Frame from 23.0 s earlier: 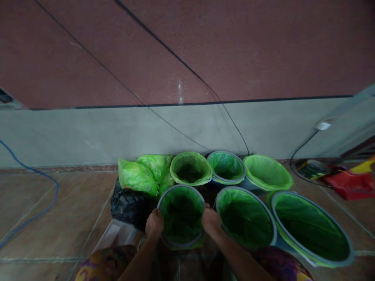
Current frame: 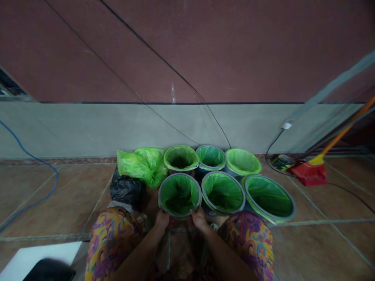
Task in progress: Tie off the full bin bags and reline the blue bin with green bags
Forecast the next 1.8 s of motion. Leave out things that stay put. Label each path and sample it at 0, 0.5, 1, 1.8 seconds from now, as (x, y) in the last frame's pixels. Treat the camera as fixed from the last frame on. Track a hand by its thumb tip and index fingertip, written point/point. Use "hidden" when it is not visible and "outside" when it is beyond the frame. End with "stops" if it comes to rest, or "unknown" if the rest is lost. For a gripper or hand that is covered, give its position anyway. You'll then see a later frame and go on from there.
right hand: (189, 210)/(191, 205) (188, 211)/(189, 206) (194, 213)/(194, 204) (190, 225)/(183, 212)

